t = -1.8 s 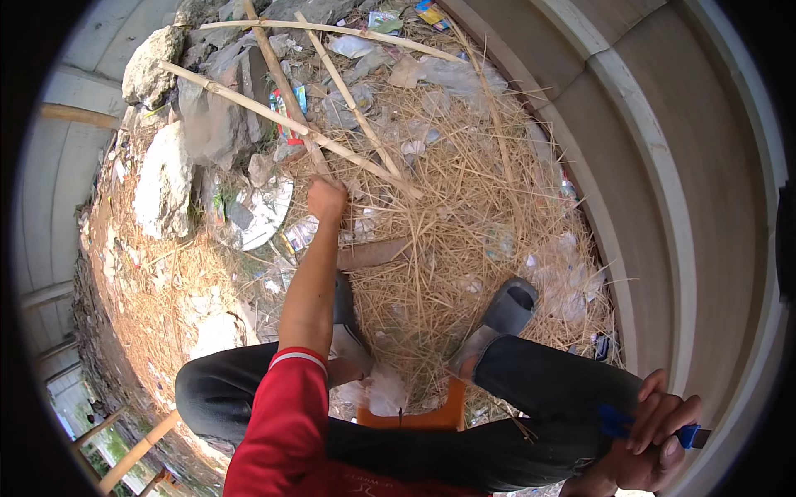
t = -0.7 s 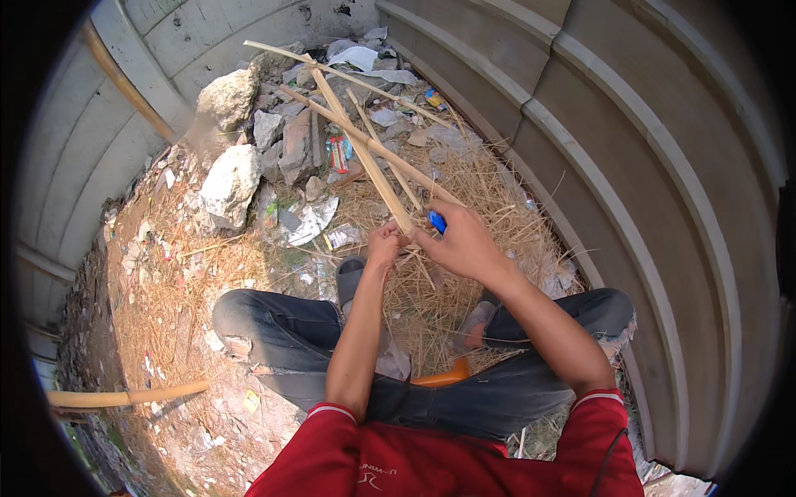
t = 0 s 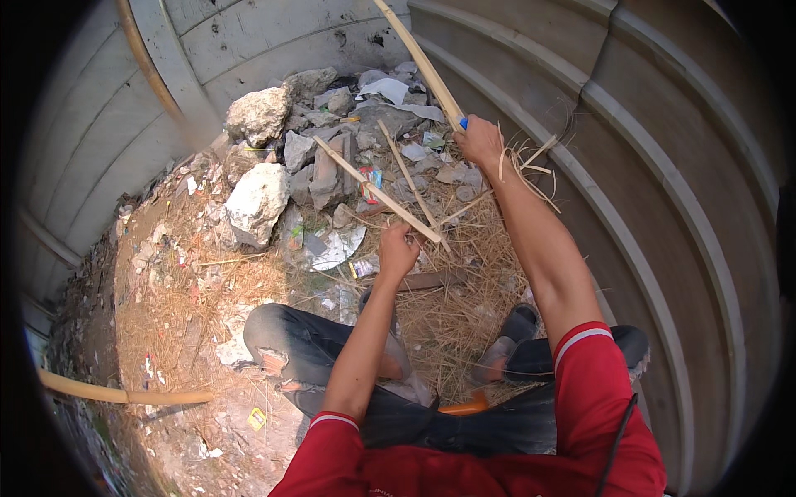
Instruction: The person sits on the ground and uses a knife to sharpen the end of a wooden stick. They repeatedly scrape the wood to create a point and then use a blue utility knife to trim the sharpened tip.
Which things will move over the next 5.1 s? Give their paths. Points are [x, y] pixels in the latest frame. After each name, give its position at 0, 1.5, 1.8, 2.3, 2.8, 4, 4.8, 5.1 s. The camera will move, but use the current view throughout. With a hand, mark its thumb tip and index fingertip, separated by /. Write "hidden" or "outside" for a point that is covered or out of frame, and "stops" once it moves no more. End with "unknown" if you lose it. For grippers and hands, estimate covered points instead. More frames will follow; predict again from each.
wide split bamboo stick: [429, 72] [354, 166] [364, 170] [383, 184] [406, 183] [428, 182] [411, 168] [383, 174]
blue utility knife: [464, 124] [467, 270] [497, 319] [487, 330] stops
long machete: hidden hidden hidden hidden [537, 436] [633, 255] [443, 299] [527, 193]
thin bamboo strip: [498, 186] [456, 125] stops
left hand: [419, 236]/[414, 229] [331, 122]/[367, 126] [382, 173]/[393, 191] [393, 185]/[404, 202] [404, 136]/[411, 141] [440, 179]/[437, 199] [417, 169]/[420, 191] [386, 175]/[394, 196]
right hand: [455, 135]/[468, 130] [460, 276]/[477, 248] [503, 299]/[517, 290] [655, 374]/[663, 371] [530, 435]/[544, 440] [594, 312]/[575, 313] [454, 314]/[451, 331] [515, 228]/[489, 250]

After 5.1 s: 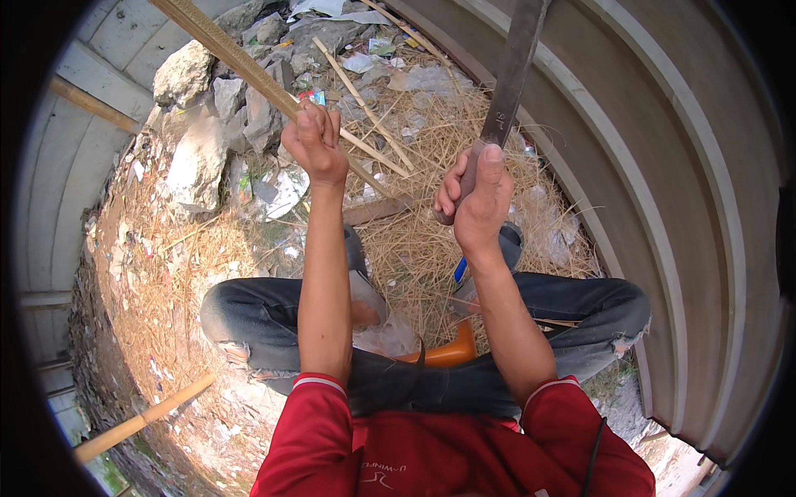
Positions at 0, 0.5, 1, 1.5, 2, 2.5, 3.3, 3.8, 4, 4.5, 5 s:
wide split bamboo stick: [292, 109] [273, 122] [280, 113] [313, 103] [312, 94] [335, 86] [328, 98] [267, 130] [284, 120] [278, 123] [300, 112]
long machete: [504, 106] [516, 115] [453, 158] [406, 225] [407, 226] [417, 240] [418, 165] [450, 166] [468, 175] [425, 196] [417, 209]
left hand: [293, 111]/[317, 132] [295, 110]/[311, 141] [289, 97]/[311, 138] [333, 98]/[350, 132] [331, 94]/[346, 125] [357, 88]/[367, 113] [345, 94]/[354, 112] [293, 118]/[303, 149] [308, 112]/[318, 140] [303, 114]/[309, 143] [324, 105]/[326, 131]
right hand: [488, 158]/[455, 185] [508, 159]/[473, 183] [468, 198]/[453, 233] [420, 256]/[422, 282] [418, 266]/[420, 287] [416, 268]/[423, 279] [428, 209]/[423, 237] [446, 210]/[440, 236] [442, 247]/[434, 261] [418, 263]/[419, 271] [411, 256]/[411, 278]

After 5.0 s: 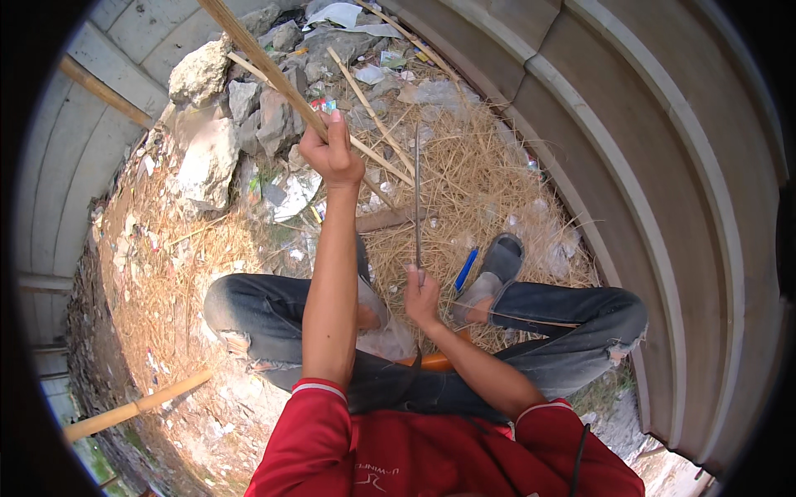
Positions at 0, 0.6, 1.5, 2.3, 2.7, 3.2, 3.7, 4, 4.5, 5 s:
wide split bamboo stick: [311, 118] [300, 120] [291, 129] [294, 125] [252, 146] [303, 119] [293, 121] [283, 117] [254, 138] [250, 149]
long machete: [418, 217] [433, 180] [448, 146] [430, 205] [409, 198] [410, 252] [495, 133] [418, 253] [422, 255] [408, 253]
left hand: [333, 113]/[335, 138] [330, 131]/[324, 148] [331, 153]/[316, 162] [336, 143]/[325, 160] [275, 150]/[305, 167] [326, 111]/[341, 133] [313, 108]/[328, 121] [300, 100]/[317, 111] [272, 124]/[293, 146] [261, 141]/[291, 161]
right hand: [411, 262]/[411, 284] [425, 247]/[418, 260] [450, 205]/[446, 234] [419, 268]/[412, 290] [420, 249]/[420, 274] [419, 275]/[421, 300] [484, 197]/[449, 226] [425, 280]/[421, 302] [423, 275]/[421, 295] [407, 295]/[411, 305]

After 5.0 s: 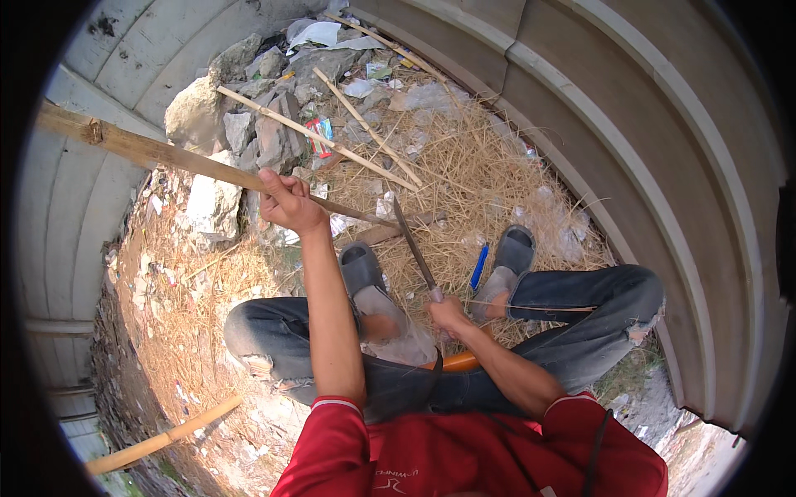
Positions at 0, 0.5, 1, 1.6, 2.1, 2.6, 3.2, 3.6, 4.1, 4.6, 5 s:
wide split bamboo stick: [249, 180] [259, 172] [250, 175] [253, 143] [263, 108] [228, 60] [269, 214] [307, 222] [323, 191] [251, 202] [274, 140]
long machete: [419, 258] [425, 270] [424, 268] [439, 248] [436, 244] [438, 242] [437, 237] [449, 234] [448, 239] [448, 239] [440, 235]
left hand: [258, 171]/[290, 186] [271, 164]/[298, 180] [262, 164]/[287, 177] [273, 154]/[287, 136] [360, 204]/[355, 197] [235, 146]/[229, 139] [232, 208]/[238, 203] [258, 210]/[216, 218] [278, 192]/[309, 167] [186, 188]/[191, 188] [302, 134]/[280, 136]
right hand: [423, 300]/[428, 309] [427, 310]/[433, 318] [429, 309]/[431, 314] [435, 285]/[432, 288] [432, 284]/[431, 288] [431, 279]/[432, 287] [428, 278]/[434, 282] [433, 274]/[437, 279] [440, 276]/[436, 277] [435, 275]/[437, 278] [432, 275]/[436, 281]

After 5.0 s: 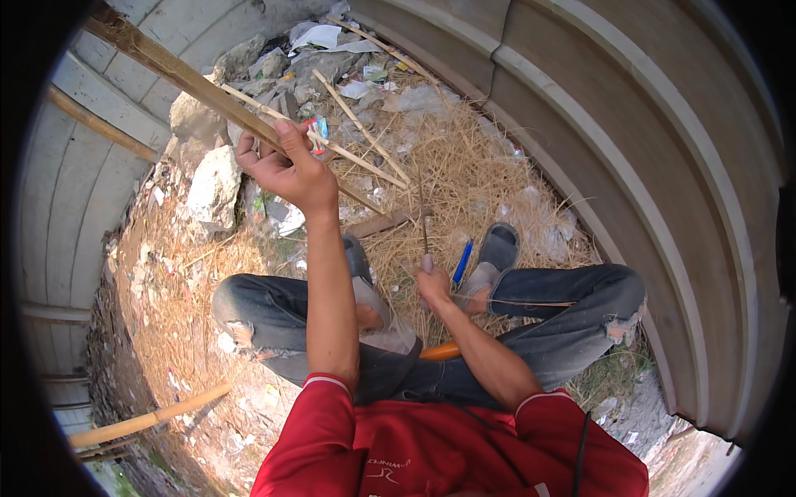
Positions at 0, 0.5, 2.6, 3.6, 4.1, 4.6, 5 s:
wide split bamboo stick: [261, 128] [299, 125] [304, 130] [271, 133] [283, 130] [294, 122] [304, 116]
long machete: [424, 230] [397, 183] [460, 152] [446, 153] [394, 169] [414, 202] [401, 248]
left hand: [284, 123]/[267, 126] [320, 133]/[337, 150] [307, 152]/[330, 156] [292, 155]/[318, 162] [304, 152]/[325, 162] [306, 146]/[328, 152] [306, 149]/[330, 153]
right hand: [416, 268]/[419, 275] [398, 232]/[406, 241] [410, 235]/[415, 248] [432, 232]/[442, 238] [405, 238]/[413, 242] [416, 250]/[425, 252] [411, 285]/[416, 289]

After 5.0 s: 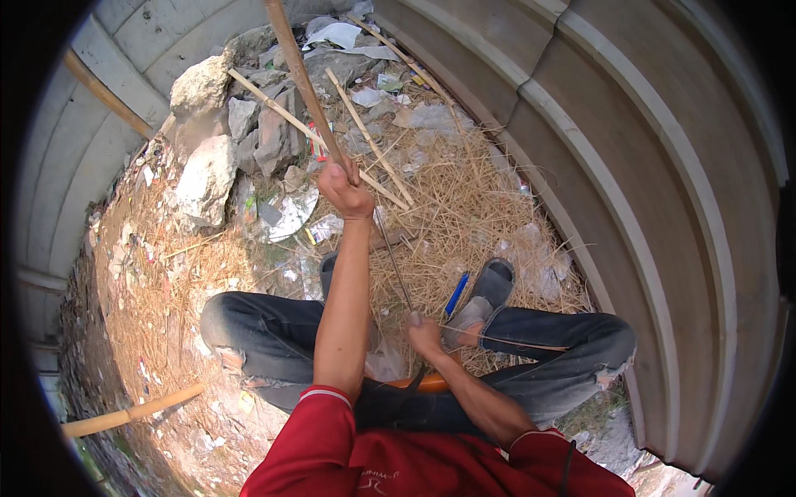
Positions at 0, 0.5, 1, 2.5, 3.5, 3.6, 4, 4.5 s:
wide split bamboo stick: [323, 128] [302, 141] [302, 139] [315, 137] [324, 138] [325, 132] [274, 131] [274, 124]
long machete: [399, 276] [460, 214] [434, 121] [408, 233] [474, 145] [482, 189] [414, 233] [411, 234]
left hand: [322, 167]/[346, 173] [315, 172]/[341, 180] [316, 166]/[339, 172] [328, 168]/[348, 174] [332, 162]/[351, 168] [335, 160]/[354, 167] [275, 153]/[313, 161] [310, 170]/[335, 173]
right hand: [406, 315]/[411, 318] [432, 285]/[435, 291] [408, 213]/[418, 221] [410, 301]/[414, 301] [425, 239]/[427, 250] [420, 273]/[420, 282] [412, 295]/[418, 300] [416, 302]/[421, 301]

